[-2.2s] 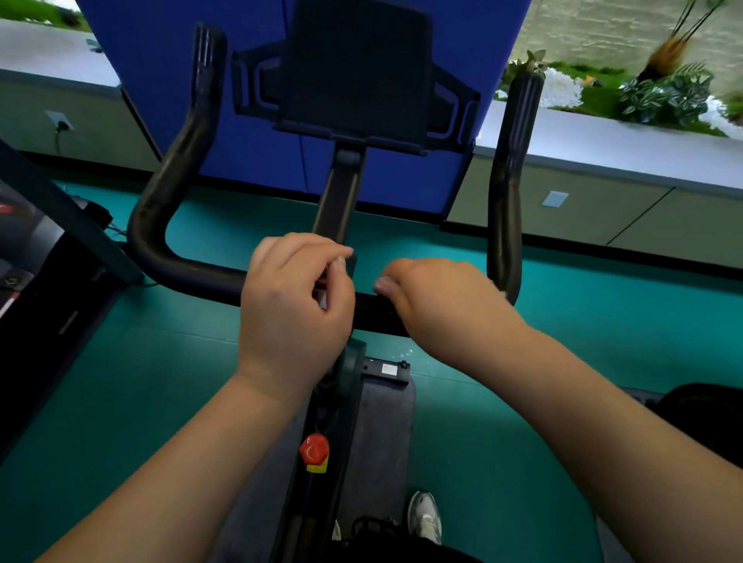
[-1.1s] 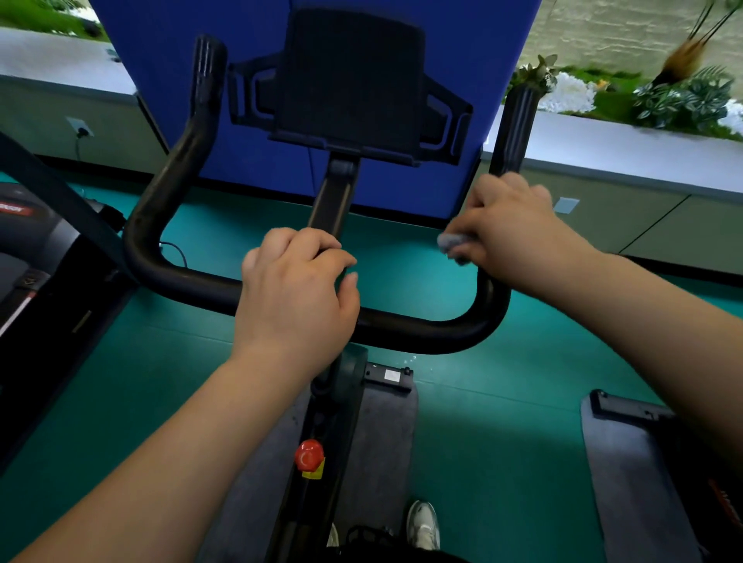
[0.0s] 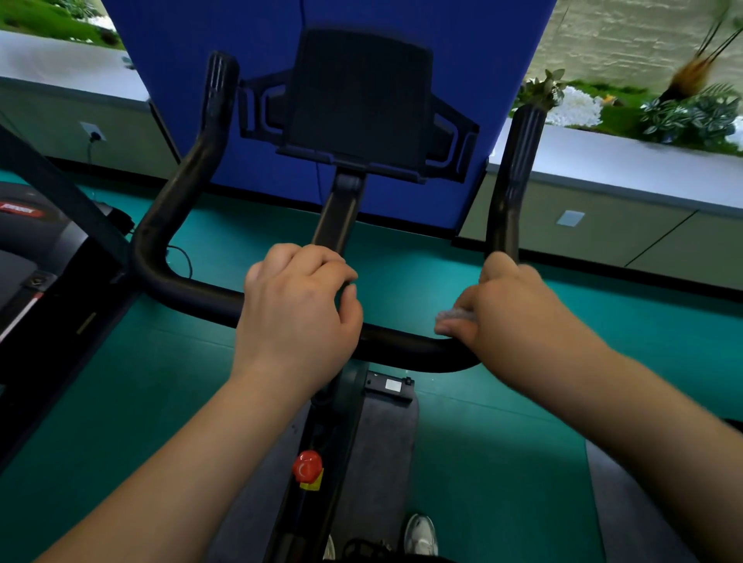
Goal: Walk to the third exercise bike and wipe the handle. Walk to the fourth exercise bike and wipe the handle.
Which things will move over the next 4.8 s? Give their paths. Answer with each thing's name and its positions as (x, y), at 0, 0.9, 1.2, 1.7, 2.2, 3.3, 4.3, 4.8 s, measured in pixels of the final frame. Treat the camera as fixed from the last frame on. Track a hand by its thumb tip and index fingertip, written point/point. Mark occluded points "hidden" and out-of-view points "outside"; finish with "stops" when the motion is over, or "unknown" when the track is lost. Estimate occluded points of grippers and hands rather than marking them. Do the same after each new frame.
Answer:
small gray cleaning cloth: (455, 316) (505, 306) (616, 321) (723, 338) (699, 246) (559, 111) (375, 70) (286, 88)
left hand: (349, 287)/(350, 279) (367, 293)/(379, 284) (489, 330)/(490, 307) (620, 371)/(609, 337) (603, 280)/(587, 251) (521, 158)/(504, 145) (370, 119)/(351, 114) (301, 135)/(278, 136)
right hand: (429, 313)/(449, 312) (504, 319)/(504, 285) (618, 321)/(603, 308) (713, 346)/(709, 322) (695, 249)/(686, 235) (561, 111)/(554, 111) (375, 69)/(370, 72) (289, 89)/(280, 90)

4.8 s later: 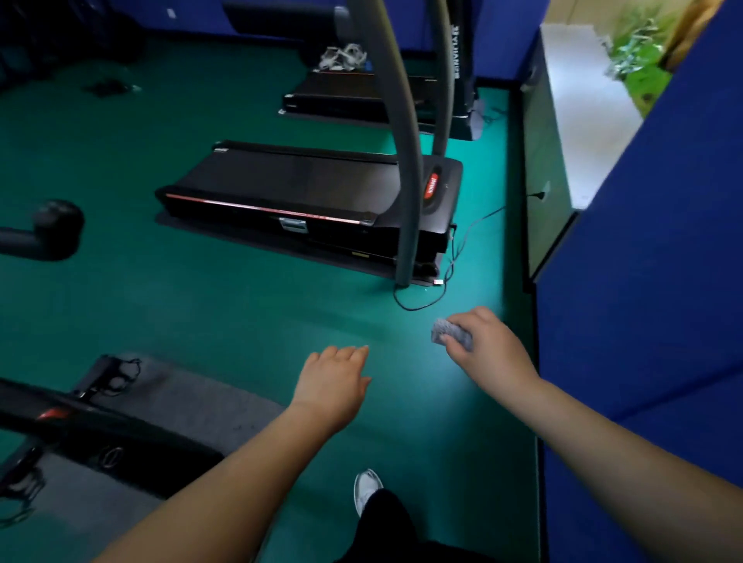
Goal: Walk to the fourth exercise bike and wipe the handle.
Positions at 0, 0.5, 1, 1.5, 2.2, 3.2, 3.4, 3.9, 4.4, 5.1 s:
small gray cleaning cloth: (450, 333) (374, 244) (299, 175) (187, 202) (13, 225) outside (46, 211) (42, 217) (33, 219) (55, 199)
left hand: (370, 372)/(365, 339) (321, 274)/(314, 252) (266, 232)/(248, 224) (186, 263)/(160, 264) (84, 268)/(48, 282) (79, 209)/(71, 235) (71, 199)/(56, 213) (70, 191)/(53, 200) (53, 186)/(36, 203) (88, 195)/(73, 202)
right hand: (443, 337)/(445, 324) (368, 246)/(367, 241) (297, 179)/(295, 179) (188, 206)/(184, 206) (22, 227)/(9, 230) (7, 184)/outside (65, 205)/(47, 218) (61, 212)/(34, 221) (52, 214)/(36, 218) (58, 195)/(65, 195)

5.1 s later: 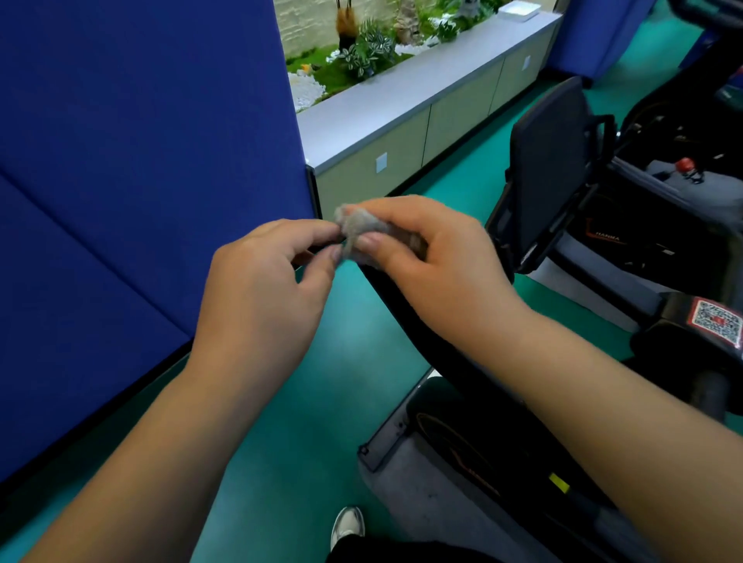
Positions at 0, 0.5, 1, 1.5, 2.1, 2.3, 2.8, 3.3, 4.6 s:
small gray cleaning cloth: (366, 232) (351, 236) (426, 276) (439, 298) (433, 285) (429, 291) (400, 343) (296, 397) (319, 329)
left hand: (339, 245)/(349, 228) (306, 234)/(321, 221) (365, 246)/(375, 227) (365, 257)/(378, 237) (367, 255)/(380, 234) (368, 254)/(380, 235) (412, 339)/(404, 279) (280, 363)/(288, 343) (335, 330)/(320, 301)
right hand: (362, 234)/(348, 215) (352, 209)/(354, 238) (418, 273)/(399, 262) (428, 294)/(414, 294) (409, 286)/(410, 262) (405, 300)/(409, 270) (372, 338)/(381, 296) (304, 404)/(310, 388) (389, 325)/(396, 279)

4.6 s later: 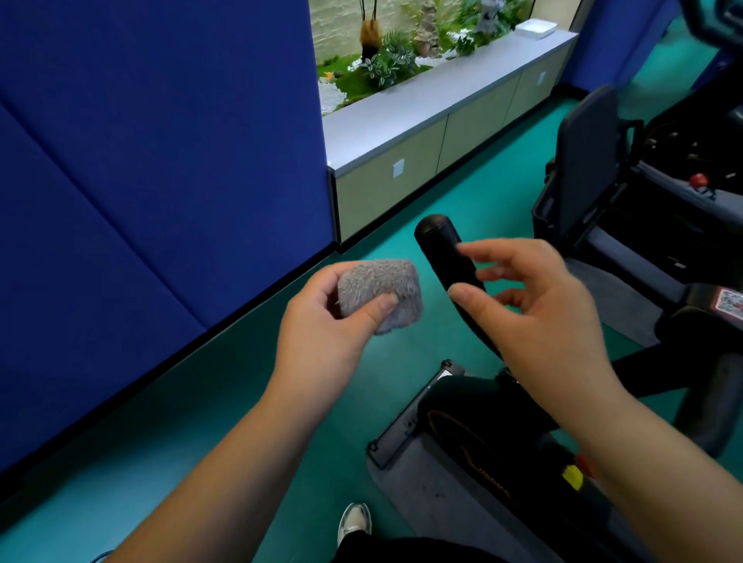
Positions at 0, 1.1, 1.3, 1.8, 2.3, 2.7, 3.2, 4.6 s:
small gray cleaning cloth: (380, 294) (427, 217) (415, 252) (433, 286) (457, 313) (449, 309) (450, 284) (506, 311)
left hand: (394, 295)/(381, 269) (433, 225)/(432, 185) (413, 281)/(415, 237) (443, 289)/(418, 263) (447, 323)/(444, 282) (441, 316)/(439, 277) (446, 291)/(435, 253) (505, 333)/(494, 284)
right hand: (448, 288)/(459, 246) (457, 278)/(454, 224) (462, 281)/(455, 221) (487, 293)/(468, 245) (507, 300)/(480, 263) (527, 284)/(518, 256) (534, 262)/(521, 204) (541, 267)/(523, 204)

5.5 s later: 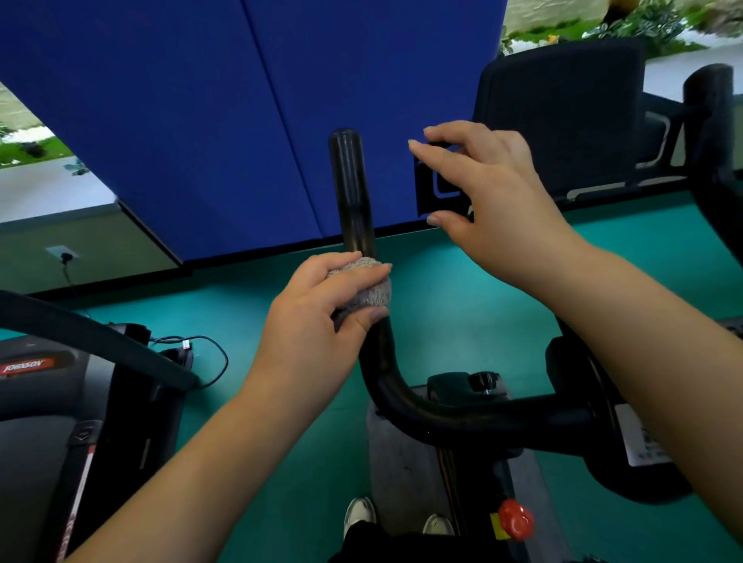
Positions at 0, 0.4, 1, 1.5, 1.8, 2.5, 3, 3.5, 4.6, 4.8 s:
small gray cleaning cloth: (365, 288) (371, 267) (377, 309) (382, 337) (365, 267) (338, 266) (330, 269) (340, 276) (401, 287) (415, 321)
left hand: (376, 307)/(384, 265) (379, 283)/(379, 232) (369, 326)/(381, 283) (368, 351)/(381, 306) (367, 284)/(366, 242) (353, 277)/(340, 250) (330, 260)/(327, 262) (338, 267)/(351, 265) (399, 292)/(408, 280) (404, 309)/(408, 309)

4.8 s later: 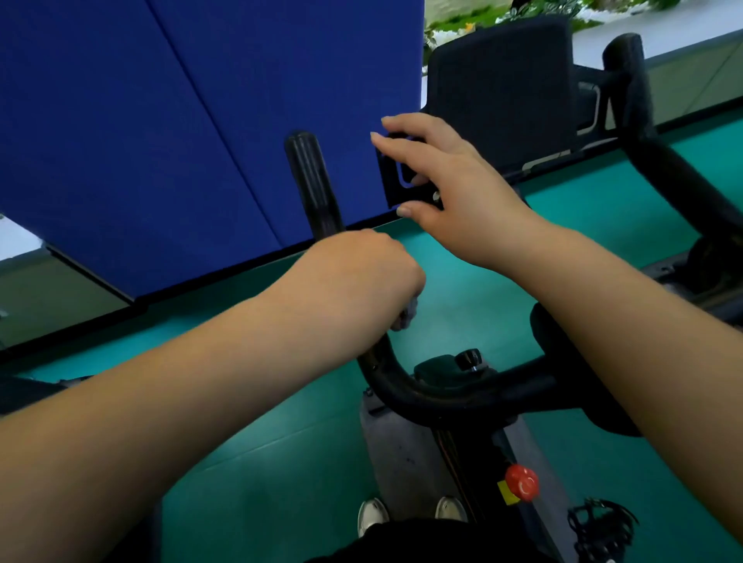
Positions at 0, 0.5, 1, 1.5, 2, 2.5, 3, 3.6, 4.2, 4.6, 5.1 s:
small gray cleaning cloth: (405, 313) (417, 331) (413, 334) (414, 338) (383, 307) (385, 346) (363, 341) (427, 410) (435, 420) (485, 412) (526, 388)
left hand: (392, 303)/(396, 303) (398, 352)/(426, 340) (406, 351)/(427, 346) (406, 353)/(430, 349) (382, 342)/(436, 306) (375, 364)/(405, 329) (360, 357)/(378, 314) (410, 417)/(438, 382) (421, 423)/(446, 390) (479, 422)/(496, 381) (535, 402)/(543, 348)
right hand: (405, 209)/(378, 138) (409, 210)/(378, 138) (423, 201)/(378, 140) (435, 194)/(380, 142) (425, 205)/(376, 143) (509, 257)/(480, 242) (552, 313)/(532, 305) (566, 311)/(533, 305) (570, 309)/(538, 301) (580, 315)/(549, 300) (593, 311)/(557, 301)

